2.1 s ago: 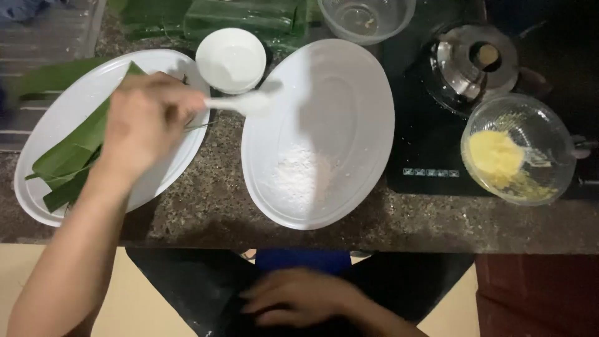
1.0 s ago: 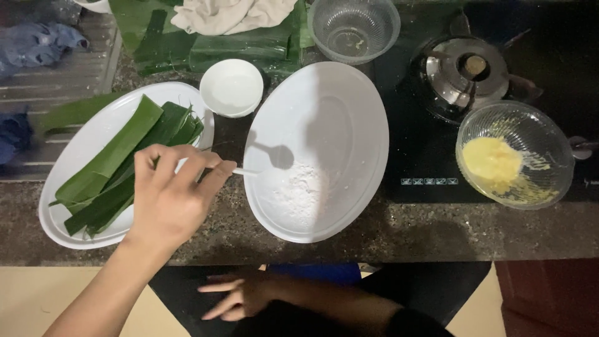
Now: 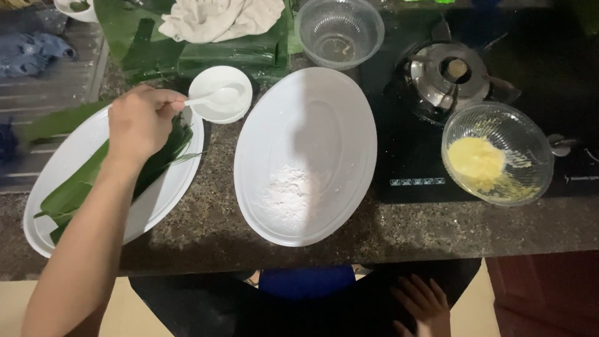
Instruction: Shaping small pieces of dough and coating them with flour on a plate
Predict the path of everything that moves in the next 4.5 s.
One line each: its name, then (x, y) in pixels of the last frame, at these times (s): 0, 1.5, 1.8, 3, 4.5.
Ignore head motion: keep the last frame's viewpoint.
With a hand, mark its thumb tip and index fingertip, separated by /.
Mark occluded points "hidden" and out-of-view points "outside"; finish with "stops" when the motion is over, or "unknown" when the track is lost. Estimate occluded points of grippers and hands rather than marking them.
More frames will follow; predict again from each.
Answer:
white plastic spoon: (206, 98) (191, 98) (202, 104) (254, 161) (261, 163)
left hand: (170, 105)/(185, 108) (145, 99)/(149, 109) (159, 129)/(179, 120) (245, 145)/(234, 157) (236, 159)/(247, 150)
right hand: (391, 320)/(392, 288) (392, 316)/(393, 287) (393, 317)/(393, 287) (392, 316)/(392, 287) (333, 262)/(330, 224)

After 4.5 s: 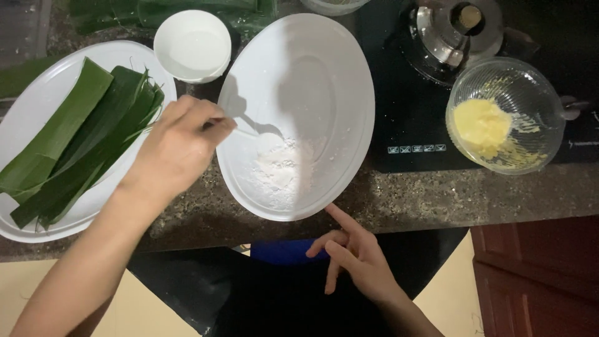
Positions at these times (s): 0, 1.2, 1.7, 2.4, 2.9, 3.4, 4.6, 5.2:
white plastic spoon: (245, 134) (287, 173) (297, 200) (266, 174) (277, 187) (294, 119) (310, 113) (304, 140)
white oval plate with flour: (296, 117) (296, 117) (298, 126) stops
left hand: (215, 130)/(227, 119) (274, 172)/(282, 173) (281, 200)/(302, 198) (248, 177)/(237, 181) (265, 193)/(258, 191) (293, 109)/(283, 92) (301, 104)/(305, 85) (299, 134)/(304, 117)
right hand: (328, 244)/(325, 201) (325, 216)/(318, 222) (324, 217)/(312, 211) (325, 215)/(315, 218) (325, 217)/(317, 220) (326, 218)/(317, 220) (327, 218)/(322, 223) (328, 218)/(323, 225)

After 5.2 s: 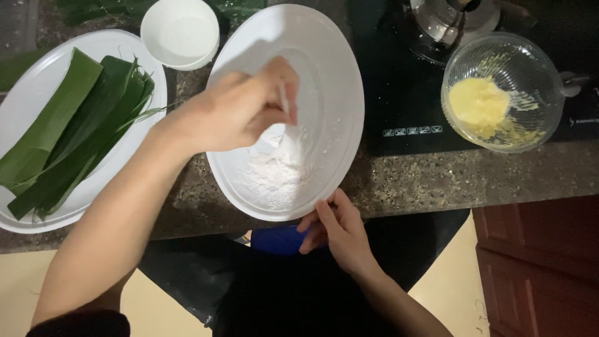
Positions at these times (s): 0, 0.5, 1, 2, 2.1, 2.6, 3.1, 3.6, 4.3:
white plastic spoon: (288, 120) (261, 110) (258, 120) (278, 97) (285, 117) (240, 94) (245, 89) (245, 80) (286, 123)
left hand: (284, 114)/(287, 96) (260, 106)/(254, 85) (257, 123)/(247, 107) (280, 92)/(268, 76) (278, 107)/(276, 94) (238, 93)/(229, 72) (243, 85)/(228, 64) (243, 73)/(227, 55) (286, 117)/(282, 97)

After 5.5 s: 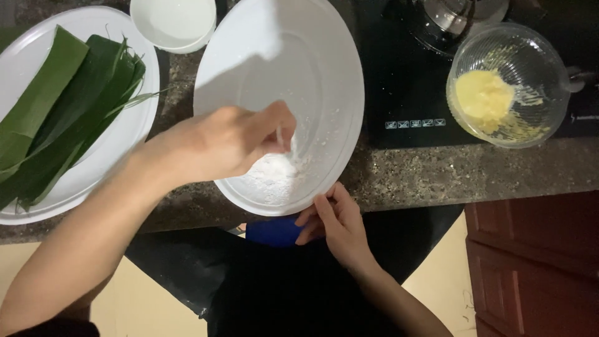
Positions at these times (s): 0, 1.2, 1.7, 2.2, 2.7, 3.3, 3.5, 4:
white plastic spoon: (285, 145) (213, 124) (216, 126) (254, 142) (269, 147) (269, 153) (244, 135) (235, 110)
left hand: (281, 149)/(284, 138) (212, 118)/(189, 106) (214, 122)/(195, 108) (254, 144)/(245, 132) (244, 143)/(252, 137) (244, 151)/(257, 156) (226, 135)/(230, 118) (233, 106)/(222, 89)

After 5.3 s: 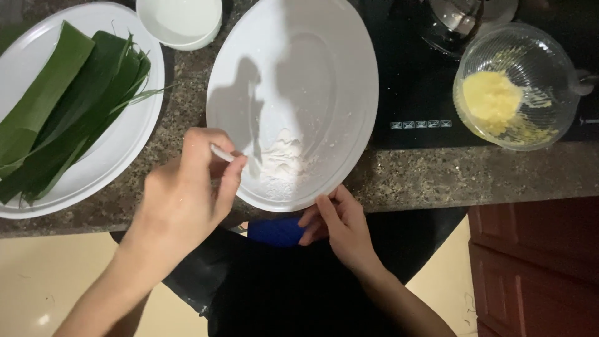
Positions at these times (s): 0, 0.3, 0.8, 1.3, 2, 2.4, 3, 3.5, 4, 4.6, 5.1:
white plastic spoon: (238, 162) (236, 157) (253, 149) (260, 136) (270, 140) (271, 124) (272, 119) (277, 142) (247, 85) (278, 152) (287, 157)
left hand: (240, 165)/(223, 152) (239, 152)/(217, 145) (256, 144)/(231, 137) (265, 131)/(244, 119) (259, 131)/(265, 130) (269, 128)/(278, 123) (270, 120)/(274, 114) (259, 131)/(271, 141) (247, 88)/(245, 69) (273, 146)/(283, 150) (278, 153)/(276, 157)

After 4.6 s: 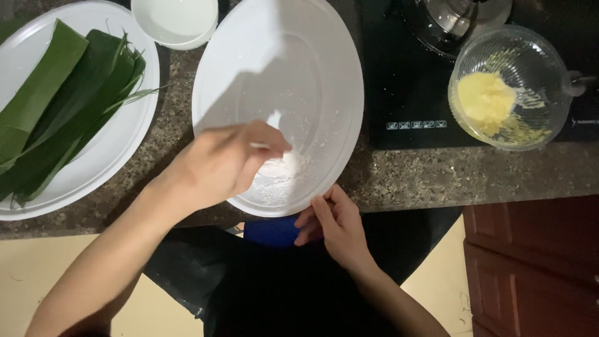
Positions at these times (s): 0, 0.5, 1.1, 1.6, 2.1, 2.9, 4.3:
white plastic spoon: (273, 152) (282, 157) (285, 142) (287, 132) (284, 127) (284, 130) (251, 66)
left hand: (268, 145)/(278, 150) (273, 153)/(272, 157) (281, 136)/(286, 141) (272, 121)/(287, 129) (282, 120)/(283, 122) (275, 117)/(285, 124) (255, 69)/(247, 42)

